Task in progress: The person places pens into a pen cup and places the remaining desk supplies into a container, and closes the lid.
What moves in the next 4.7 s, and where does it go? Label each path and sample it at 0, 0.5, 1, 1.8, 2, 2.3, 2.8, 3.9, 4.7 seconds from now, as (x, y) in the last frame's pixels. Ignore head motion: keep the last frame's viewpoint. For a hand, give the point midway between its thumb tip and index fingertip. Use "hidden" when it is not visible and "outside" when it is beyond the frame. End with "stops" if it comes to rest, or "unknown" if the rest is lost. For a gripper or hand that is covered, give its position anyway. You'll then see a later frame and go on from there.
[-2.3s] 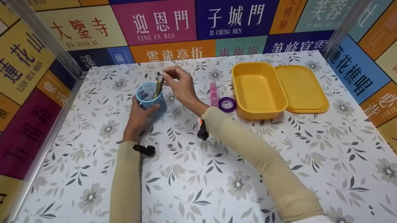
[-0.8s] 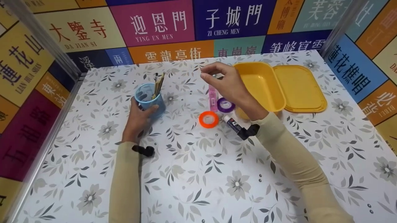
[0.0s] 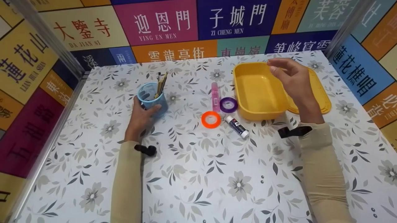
left hand: (156, 96) (157, 95) (157, 96) (156, 96) (156, 96) (156, 96) (155, 98) (163, 112) (184, 98)
right hand: (273, 61) (291, 68) (288, 80) (286, 86) stops

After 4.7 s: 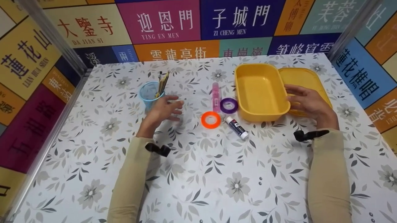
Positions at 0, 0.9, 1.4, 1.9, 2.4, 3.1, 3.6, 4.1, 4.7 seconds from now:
pink glue bottle: (216, 97) (216, 97) (216, 97) (216, 97) (217, 97) (217, 95) (231, 88) (251, 88) (263, 92)
left hand: (185, 97) (213, 90) (220, 92) (220, 95) (220, 98) (221, 94) (234, 88) (254, 87) (266, 90)

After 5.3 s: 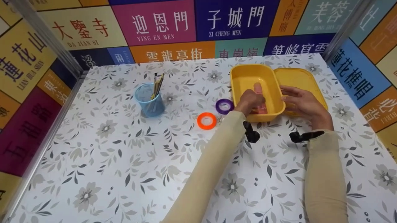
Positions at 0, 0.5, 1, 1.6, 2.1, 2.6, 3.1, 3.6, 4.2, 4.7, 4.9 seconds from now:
dark blue and white glue stick: (233, 128) (233, 128) (233, 128) (233, 128) (233, 128) (233, 128) (233, 128) (235, 127) (235, 127) (239, 125) (238, 123)
left hand: (264, 97) (265, 102) (264, 103) (267, 90) (260, 93) (243, 105) (234, 109) (233, 116) stops

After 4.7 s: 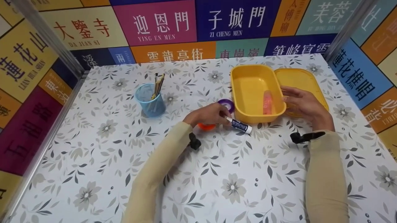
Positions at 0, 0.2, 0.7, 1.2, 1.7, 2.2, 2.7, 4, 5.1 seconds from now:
dark blue and white glue stick: (239, 125) (239, 123) (234, 113) (239, 98) (245, 94) (255, 95) (259, 100) (260, 107) (259, 107)
left hand: (234, 120) (233, 118) (232, 105) (240, 87) (249, 82) (262, 92) (261, 92) (265, 94) (231, 100)

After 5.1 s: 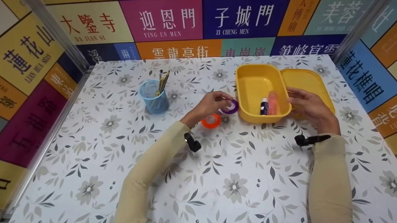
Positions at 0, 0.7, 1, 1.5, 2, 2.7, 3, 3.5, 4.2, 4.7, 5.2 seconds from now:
orange tape roll: (211, 120) (211, 120) (211, 120) (212, 121) (213, 119) (212, 119) (214, 118) (224, 104) (243, 97) (247, 99) (250, 103)
left hand: (235, 99) (215, 103) (214, 106) (215, 113) (214, 112) (214, 110) (216, 107) (223, 93) (242, 87) (248, 89) (253, 92)

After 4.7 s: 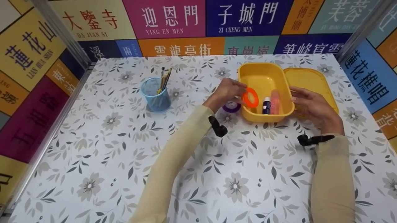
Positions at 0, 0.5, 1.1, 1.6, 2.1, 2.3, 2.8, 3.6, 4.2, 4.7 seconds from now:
orange tape roll: (250, 98) (253, 102) (260, 103) (255, 103) stops
left hand: (250, 87) (255, 91) (262, 91) (260, 90) (244, 79) (238, 81) (232, 90) (233, 98) stops

